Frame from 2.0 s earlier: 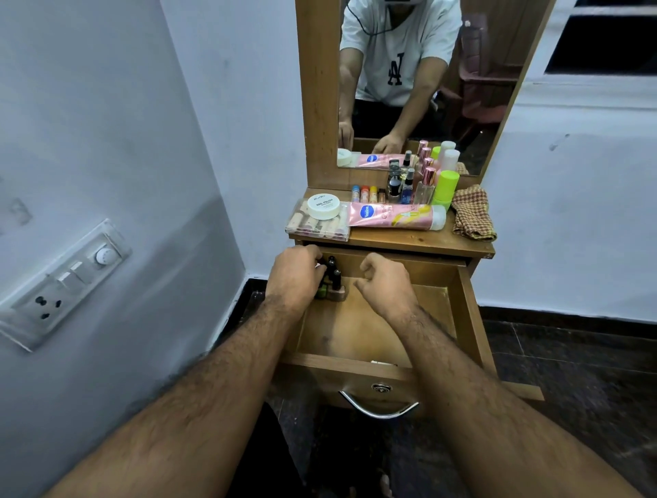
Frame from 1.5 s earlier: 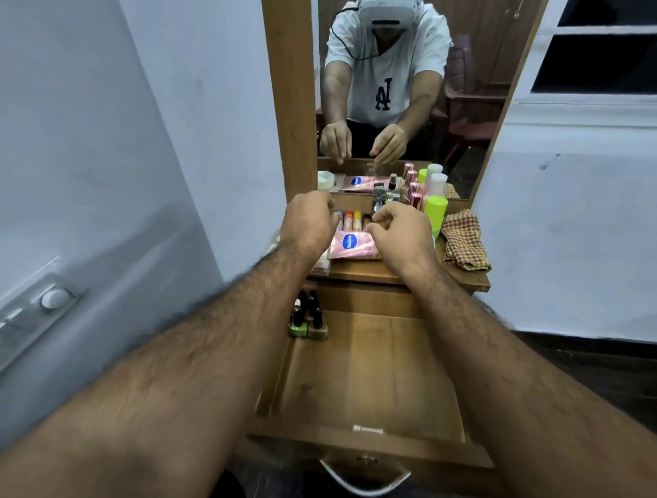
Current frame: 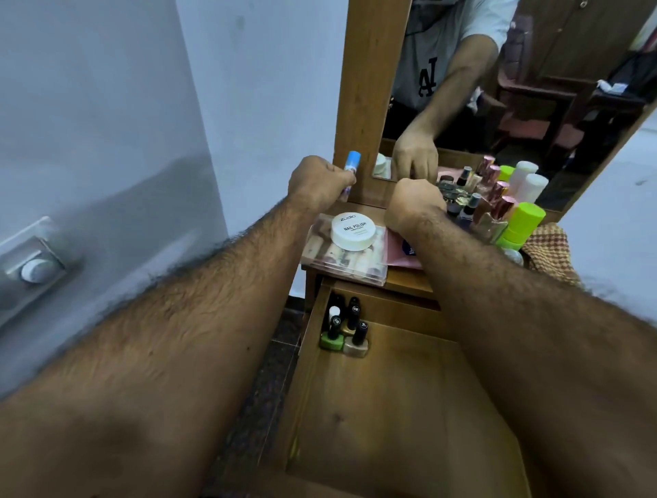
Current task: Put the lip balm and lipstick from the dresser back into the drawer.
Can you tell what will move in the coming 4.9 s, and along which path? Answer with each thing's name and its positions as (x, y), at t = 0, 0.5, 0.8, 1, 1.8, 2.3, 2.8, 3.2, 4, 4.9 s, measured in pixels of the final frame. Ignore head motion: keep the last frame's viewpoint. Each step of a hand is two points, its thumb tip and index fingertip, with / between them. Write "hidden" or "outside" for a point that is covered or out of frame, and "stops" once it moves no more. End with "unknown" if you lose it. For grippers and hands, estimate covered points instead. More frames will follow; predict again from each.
blue-capped lip balm: (349, 173) (346, 175) (344, 179) (343, 177) (383, 262) (392, 370) (391, 358) (396, 350) (391, 341) (393, 343)
red-capped lip balm: (401, 214) (393, 208) (388, 204) (385, 202) (433, 267) (429, 356) (406, 346) (412, 348) (396, 332) (391, 329)
left hand: (351, 175)/(348, 185) (348, 176)/(343, 182) (347, 181)/(341, 185) (344, 179)/(340, 185) (390, 265)/(386, 281) (394, 376)/(394, 383) (393, 362)/(400, 374) (391, 365)/(395, 367) (396, 364)/(406, 354) (398, 356)/(403, 352)

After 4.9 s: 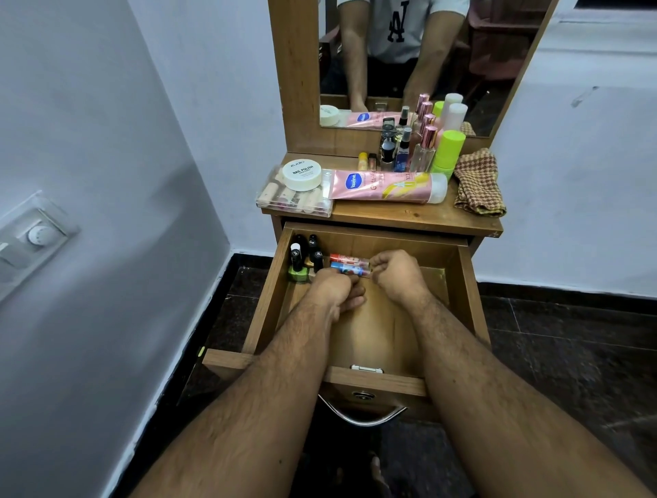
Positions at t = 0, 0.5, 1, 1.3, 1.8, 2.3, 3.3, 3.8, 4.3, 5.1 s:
yellow-capped lip balm: (362, 161) (362, 161) (362, 161) (362, 161) (362, 161) (362, 161) (309, 121) (292, 131) (289, 126) (355, 292)
black-capped lipstick: (373, 162) (373, 162) (373, 162) (373, 162) (373, 162) (373, 162) hidden hidden (341, 143) (393, 276)
left hand: (353, 278)/(355, 272) (350, 277)/(352, 269) (343, 282)/(343, 264) (345, 280)/(350, 265) (349, 254)/(351, 246) (359, 148)/(356, 149) (318, 123)/(308, 137) (296, 135)/(294, 143) (294, 133)/(292, 138) (354, 294)/(357, 298)
right hand: (374, 271)/(367, 268) (368, 273)/(369, 280) (373, 271)/(368, 277) (378, 269)/(373, 272) (371, 259)/(370, 263) (404, 155)/(398, 166) (365, 146)/(364, 139) unknown

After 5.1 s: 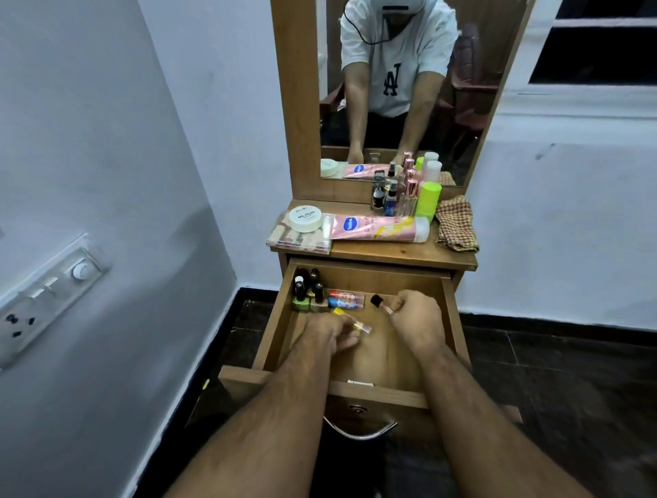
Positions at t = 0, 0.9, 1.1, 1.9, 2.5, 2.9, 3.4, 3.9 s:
yellow-capped lip balm: (352, 320) (349, 308) stops
black-capped lipstick: (385, 306) (370, 321) (360, 320) (352, 315) (356, 315) (355, 316) stops
left hand: (352, 322)/(354, 326) (334, 307)/(344, 308) (336, 312)/(345, 312) (341, 322)/(353, 312) (346, 328)/(356, 314) (347, 330)/(358, 318) (352, 321)/(359, 316) (348, 313)/(351, 304)
right hand: (388, 311)/(390, 317) (383, 319)/(377, 319) (373, 316)/(366, 317) (352, 294)/(348, 291) (353, 302)/(361, 298) (382, 303)/(372, 305) (377, 310)/(372, 310) (384, 303)/(379, 304)

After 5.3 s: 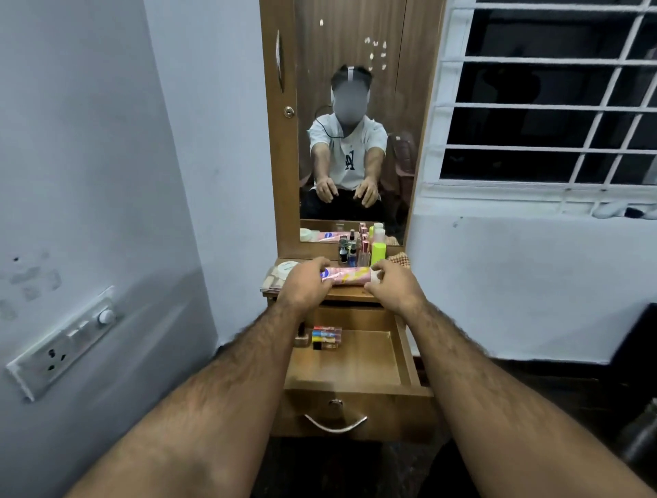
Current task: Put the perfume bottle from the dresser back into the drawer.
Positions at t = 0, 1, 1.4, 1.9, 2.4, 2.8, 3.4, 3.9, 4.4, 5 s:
clear perfume bottle with round black cap: (343, 257) (339, 255) (333, 246) (335, 256) (346, 323) stops
small blue perfume spray bottle: (352, 257) (352, 258) (351, 260) (347, 250) (364, 334) (362, 327) (359, 324) stops
left hand: (333, 277)/(328, 260) (342, 258)/(336, 251) (335, 245)/(330, 242) (339, 257)/(333, 250) (348, 328)/(344, 320) (350, 327)/(347, 319) (350, 326)/(342, 322) (350, 326)/(342, 324) (350, 328)/(342, 324) (347, 290)/(344, 289)
right hand: (364, 283)/(371, 266) (357, 240)/(351, 237) (353, 249)/(350, 248) (351, 242)/(351, 240) (365, 330)/(363, 327) (364, 323)/(361, 314) (362, 328)/(360, 318) (361, 327)/(361, 319) (362, 329)/(363, 321) (360, 288)/(361, 288)

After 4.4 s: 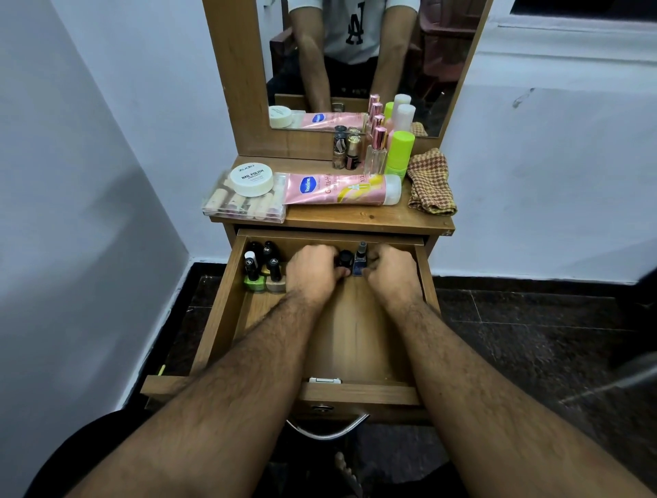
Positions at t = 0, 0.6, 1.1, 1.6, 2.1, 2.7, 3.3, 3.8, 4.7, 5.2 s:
clear perfume bottle with gray cap: (339, 152) (339, 152) (338, 144) (336, 148) (332, 150) (334, 139) (343, 273) stops
gold-topped perfume bottle: (353, 153) (353, 153) (353, 153) (350, 156) (350, 158) (376, 115) (368, 285) (364, 278) (358, 274) (360, 274)
left hand: (347, 268)/(336, 261) (346, 218)/(341, 215) (342, 144)/(339, 123) (335, 145)/(331, 126) (328, 148)/(325, 130) (340, 143)/(335, 122) (344, 282)/(340, 265) (344, 283)/(336, 264) (345, 280)/(338, 278) (341, 278)/(336, 281)
right hand: (365, 270)/(367, 257) (368, 215)/(370, 214) (359, 112)/(350, 110) (349, 128)/(349, 126) (349, 143)/(349, 142) (374, 117)/(375, 103) (367, 287)/(363, 273) (360, 291)/(362, 280) (363, 284)/(363, 280) (360, 284)/(361, 278)

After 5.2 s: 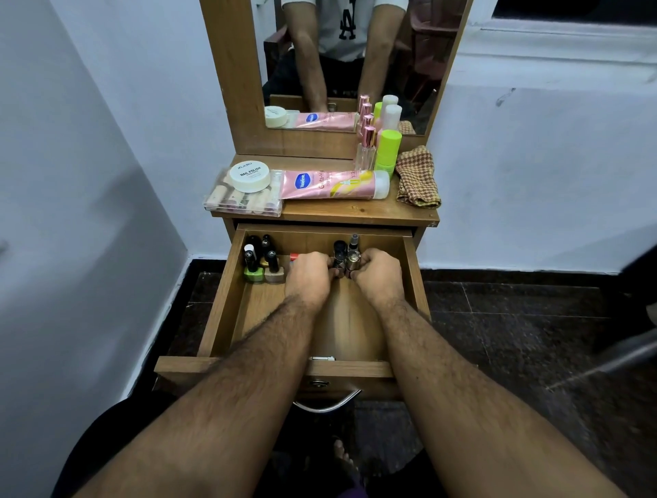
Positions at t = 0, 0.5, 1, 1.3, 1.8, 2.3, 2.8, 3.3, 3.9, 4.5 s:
lime green bottle: (387, 151) (387, 151) (387, 151) (387, 151) (387, 151) (398, 149) (392, 219) (379, 260) stops
left hand: (334, 268)/(330, 271) (335, 270)/(330, 271) (332, 272)/(330, 265) (351, 253)/(350, 248) (388, 138)/(396, 125) (397, 129)/(403, 111) (377, 223)/(382, 212) (366, 287)/(377, 261) (364, 287)/(374, 258) (365, 288)/(371, 254)
right hand: (352, 274)/(353, 268) (354, 274)/(355, 267) (367, 266)/(363, 259) (377, 243)/(371, 241) (399, 158)/(408, 144) (390, 151)/(393, 152) (386, 222)/(394, 207) (382, 261)/(385, 250) (397, 257)/(395, 250) (389, 269)/(382, 261)

